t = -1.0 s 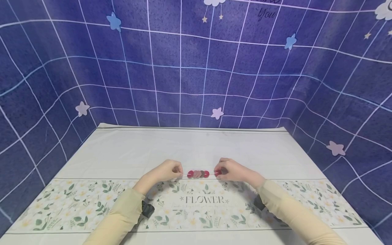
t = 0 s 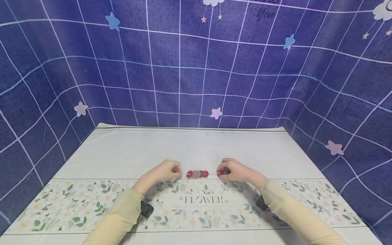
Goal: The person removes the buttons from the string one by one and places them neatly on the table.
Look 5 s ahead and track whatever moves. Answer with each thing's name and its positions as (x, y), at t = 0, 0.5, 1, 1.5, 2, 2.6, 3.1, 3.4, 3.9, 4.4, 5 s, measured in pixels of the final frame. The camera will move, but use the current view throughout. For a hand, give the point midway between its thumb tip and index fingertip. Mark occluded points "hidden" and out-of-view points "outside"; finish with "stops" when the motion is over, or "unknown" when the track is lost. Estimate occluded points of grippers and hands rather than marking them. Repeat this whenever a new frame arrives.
red button: (220, 173) (221, 173) (223, 173) (225, 172) (227, 172) (229, 172) (231, 171) (232, 171) (234, 171) (236, 170) (239, 171)
right hand: (214, 175) (216, 174) (218, 174) (219, 174) (221, 174) (222, 174) (224, 173) (225, 173) (228, 172) (230, 171) (234, 171)

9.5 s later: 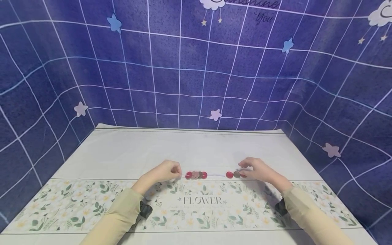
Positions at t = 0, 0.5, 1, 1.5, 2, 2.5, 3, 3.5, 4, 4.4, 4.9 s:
right hand: (236, 169) (229, 166) (223, 167) (217, 167) (212, 168) (208, 168) (203, 170) (201, 173) stops

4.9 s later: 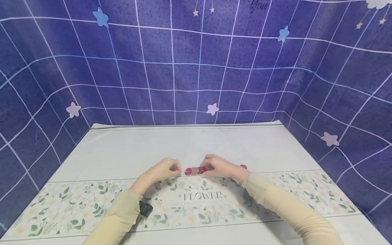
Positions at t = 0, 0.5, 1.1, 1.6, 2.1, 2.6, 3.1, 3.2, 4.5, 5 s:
red button: (203, 170) (203, 170) (203, 170) (204, 168) (206, 169) (208, 169) (210, 169) (211, 169) (216, 168) (218, 168)
right hand: (197, 172) (196, 172) (196, 173) (197, 172) (199, 171) (202, 171) (204, 171) (205, 171) (210, 170) (212, 170)

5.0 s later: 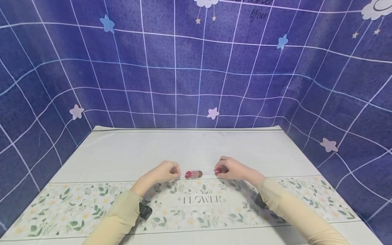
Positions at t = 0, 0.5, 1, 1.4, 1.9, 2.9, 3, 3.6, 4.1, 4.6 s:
red button: (218, 171) (220, 171) (222, 171) (224, 171) (225, 170) (229, 170) (230, 170) (232, 170) (234, 169) (237, 169)
right hand: (212, 173) (214, 173) (216, 173) (218, 173) (218, 172) (223, 172) (224, 172) (226, 171) (229, 171) (232, 171)

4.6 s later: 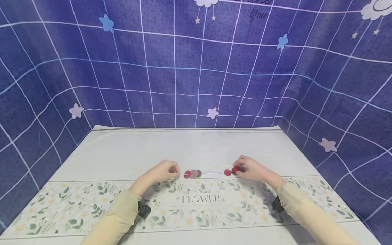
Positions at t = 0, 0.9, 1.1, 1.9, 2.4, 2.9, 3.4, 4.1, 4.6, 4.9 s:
red button: (236, 168) (241, 169) (242, 168) (246, 168) stops
right hand: (231, 170) (236, 170) (236, 170) (241, 169) (242, 169) (243, 170) (242, 171) (242, 172) (242, 171) (239, 169)

